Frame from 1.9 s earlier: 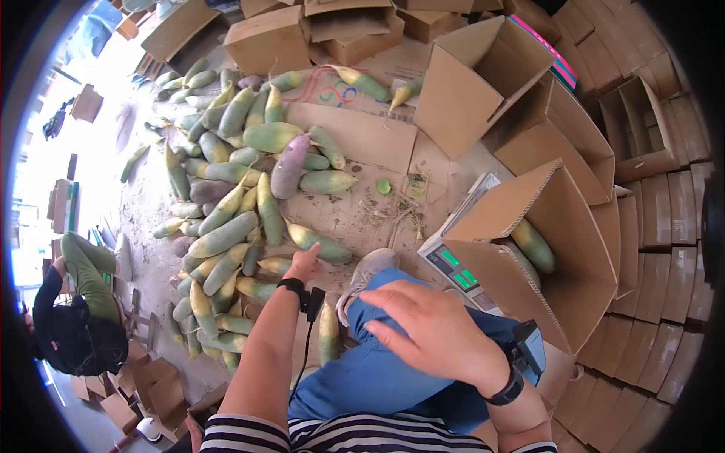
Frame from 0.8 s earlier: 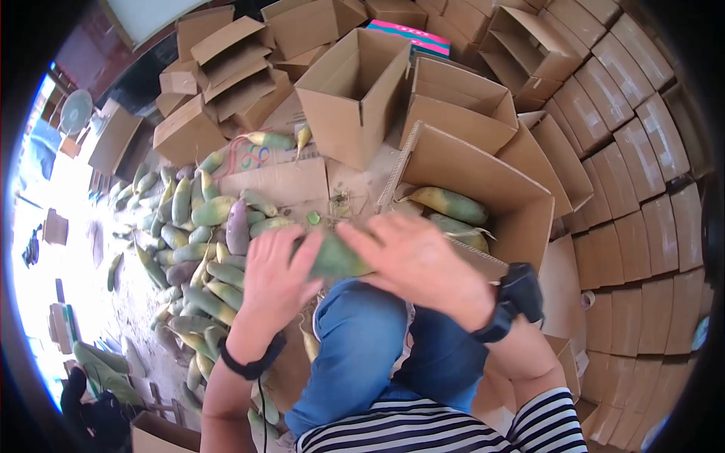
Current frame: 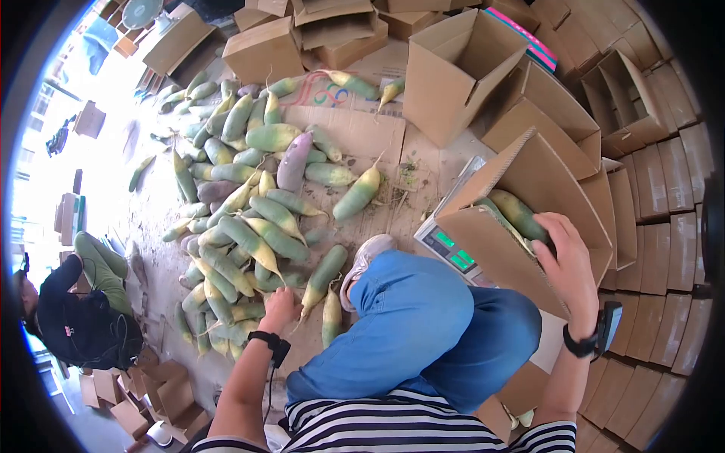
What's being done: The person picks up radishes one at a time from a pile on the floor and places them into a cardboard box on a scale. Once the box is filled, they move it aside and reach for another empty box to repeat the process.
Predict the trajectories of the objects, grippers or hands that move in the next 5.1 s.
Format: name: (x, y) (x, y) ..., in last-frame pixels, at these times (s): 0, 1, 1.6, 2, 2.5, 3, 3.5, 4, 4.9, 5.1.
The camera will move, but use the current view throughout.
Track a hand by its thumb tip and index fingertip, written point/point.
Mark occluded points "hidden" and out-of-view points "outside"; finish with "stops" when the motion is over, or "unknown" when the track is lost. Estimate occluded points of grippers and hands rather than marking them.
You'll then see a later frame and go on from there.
open cardboard box: hidden hidden (630, 348) (630, 348) (630, 348) (592, 342) (598, 367) (519, 421) hidden hidden
green radish: (517, 214) (496, 223) stops
green radish: (324, 275) (333, 265) (372, 235) (563, 229) (523, 230) stops
left hand: (301, 308)/(289, 294) (333, 284)/(316, 267) (378, 259)/(415, 210) (440, 348)/(455, 286) (424, 380)/(397, 311) (434, 355)/(464, 302) (441, 347)/(468, 302) (436, 341)/(414, 243) (260, 261)/(239, 258) (271, 261)/(256, 264)
right hand: (538, 246)/(539, 219) (425, 248)/(431, 238) (412, 272)/(423, 207) (582, 278)/(607, 239) (577, 266)/(582, 248) (559, 343)/(574, 341) (588, 360)/(587, 364) (548, 405)/(555, 404) (505, 325)/(505, 299) (494, 313)/(495, 287)

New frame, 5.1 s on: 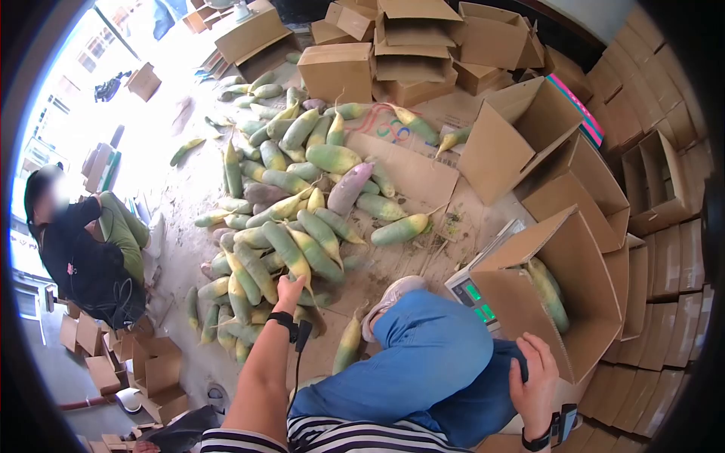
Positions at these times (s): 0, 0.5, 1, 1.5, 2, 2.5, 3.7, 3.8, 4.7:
green radish: (287, 251) (293, 245) (603, 334) (566, 286) (554, 274) stops
green radish: (348, 343) (348, 343) (348, 343) (348, 343) (348, 343) (345, 347) (536, 318) stops
left hand: (305, 276)/(287, 274) (307, 252)/(311, 262) (537, 393)/(550, 327) (348, 332)/(340, 317) (349, 335)/(340, 325) (353, 337)/(349, 323) (470, 398)/(502, 361) (472, 394)/(504, 357) (376, 320)/(373, 297)
right hand: (516, 364)/(523, 342) (513, 353)/(517, 336) (563, 379)/(584, 323) (569, 312)/(587, 286) (534, 351)/(538, 325) (502, 338)/(501, 324) (564, 307)/(574, 288) (584, 305)/(593, 288) (511, 379)/(524, 362)

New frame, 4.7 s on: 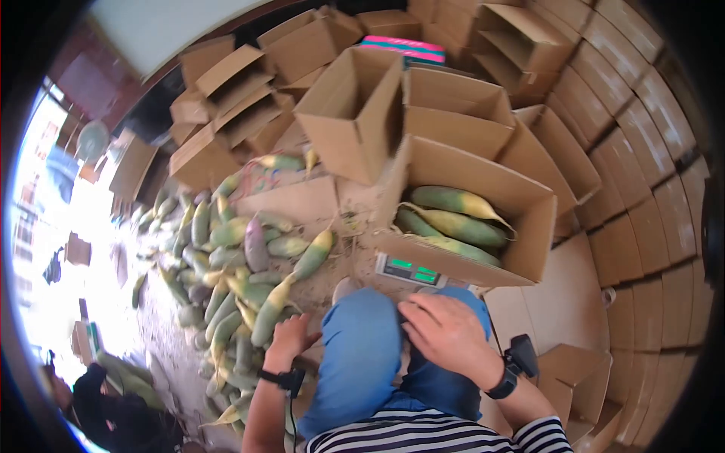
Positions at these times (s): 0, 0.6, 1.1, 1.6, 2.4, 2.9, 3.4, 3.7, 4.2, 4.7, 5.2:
open cardboard box: (572, 385) (572, 385) (572, 385) (572, 385) (572, 385) (572, 385) (572, 385) (572, 385) (572, 385) (572, 385) (598, 379)
green radish: (272, 310) (271, 263) stops
green radish: hidden (317, 326) (321, 323) (271, 336) (497, 214) (442, 224) stops
left hand: (318, 336)/(306, 320) (314, 344)/(301, 337) (327, 336)/(319, 334) (271, 350)/(263, 339) (381, 347)/(375, 305) (370, 340)/(362, 302) (367, 342)/(363, 307) (365, 344)/(363, 309) (360, 340)/(362, 308) (358, 338)/(362, 306) (347, 339)/(346, 306)
right hand: (410, 328)/(406, 308) (414, 319)/(406, 301) (415, 314)/(412, 295) (414, 323)/(412, 303) (512, 236)/(520, 194) (483, 283)/(489, 253) (410, 348)/(411, 326) (463, 362)/(483, 319) (504, 447)/(509, 446) (570, 408)/(550, 401) (595, 390)/(595, 387)

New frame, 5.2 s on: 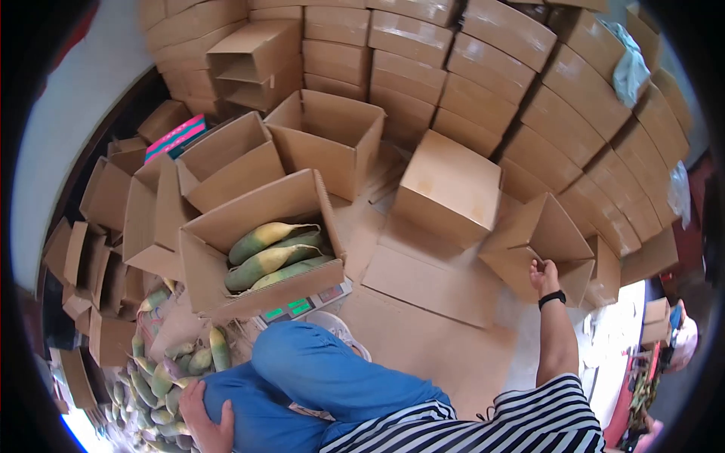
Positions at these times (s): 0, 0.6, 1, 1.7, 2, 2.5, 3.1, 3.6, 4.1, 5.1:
open cardboard box: (263, 246) (263, 246) (263, 246) (263, 246) (263, 246) (263, 246) (263, 246) (263, 246) (264, 245) (514, 337)
open cardboard box: (538, 249) (523, 231) stops
green radish: hidden (224, 438) (224, 438) (219, 424) (223, 424) (148, 382) (151, 371) (185, 406) hidden hidden
left hand: (225, 405)/(201, 384) (113, 421)/(89, 427) unknown
right hand: (543, 260)/(539, 259) (475, 253)/(469, 253) (380, 220)/(370, 213) (290, 291)/(289, 270) (295, 288)/(287, 271) (285, 280)/(274, 259) (385, 296)/(380, 287) (391, 305)/(387, 300) (317, 210)/(338, 216) (564, 346)/(566, 356)

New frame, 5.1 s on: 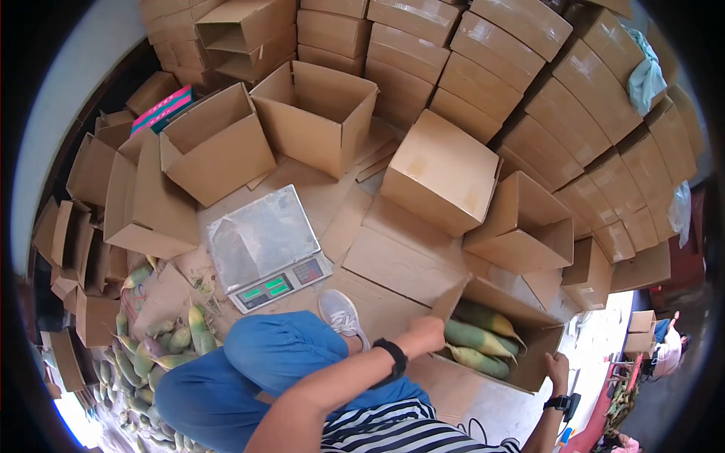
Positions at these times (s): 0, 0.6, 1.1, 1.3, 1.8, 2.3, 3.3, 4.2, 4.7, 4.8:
open cardboard box: (496, 336) (459, 347) (459, 347) (459, 347) (459, 347) (459, 347) (459, 347) hidden hidden hidden
open cardboard box: (315, 113) (315, 113) (312, 115) (316, 112) (336, 102) (243, 203) (245, 214) stops
left hand: (437, 338)/(433, 338) (409, 435)/(404, 413) (272, 402)/(266, 369) (210, 348)/(198, 328) (195, 376)/(176, 358) (195, 387)/(178, 372) (187, 399)/(169, 384) (175, 379)/(163, 367) (169, 400)/(158, 387) (148, 400)/(139, 392)
right hand: (547, 353)/(548, 362) (507, 248)/(508, 244) (328, 124)/(331, 117) (325, 134)/(327, 126) (339, 136)/(349, 137) (280, 241)/(282, 229) (156, 343)/(126, 321) (341, 405)/(351, 397) (269, 386)/(270, 374) (229, 390)/(218, 373)

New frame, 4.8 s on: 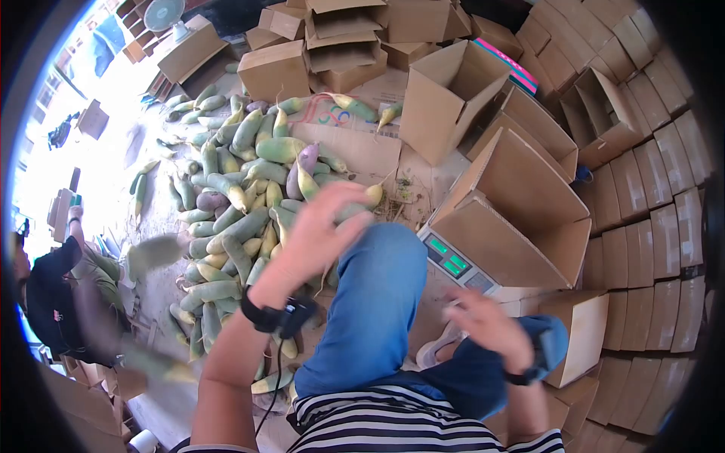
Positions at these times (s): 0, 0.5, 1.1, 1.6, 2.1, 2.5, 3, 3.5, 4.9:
green radish: (258, 282) (258, 282) (255, 291) (339, 242) (523, 210) (494, 238) stops
green radish: hidden (246, 256) (246, 256) (246, 256) (246, 256) (246, 256) (243, 254) (241, 253) (552, 196)
left hand: (366, 220)/(364, 201) (279, 289)/(267, 281) (289, 312)/(275, 319) (343, 263)/(312, 219) (457, 300)/(461, 249) (450, 284)/(451, 243) (351, 215)/(309, 150) (262, 278)/(247, 262) (543, 251)/(531, 161)
right hand: (450, 315)/(447, 291) (517, 276)/(515, 258) (506, 297)/(507, 280) (514, 270)/(528, 228) (540, 221)/(551, 208) (524, 227)/(522, 221) (521, 273)/(518, 248) (494, 288)/(498, 275) (541, 236)/(580, 191)

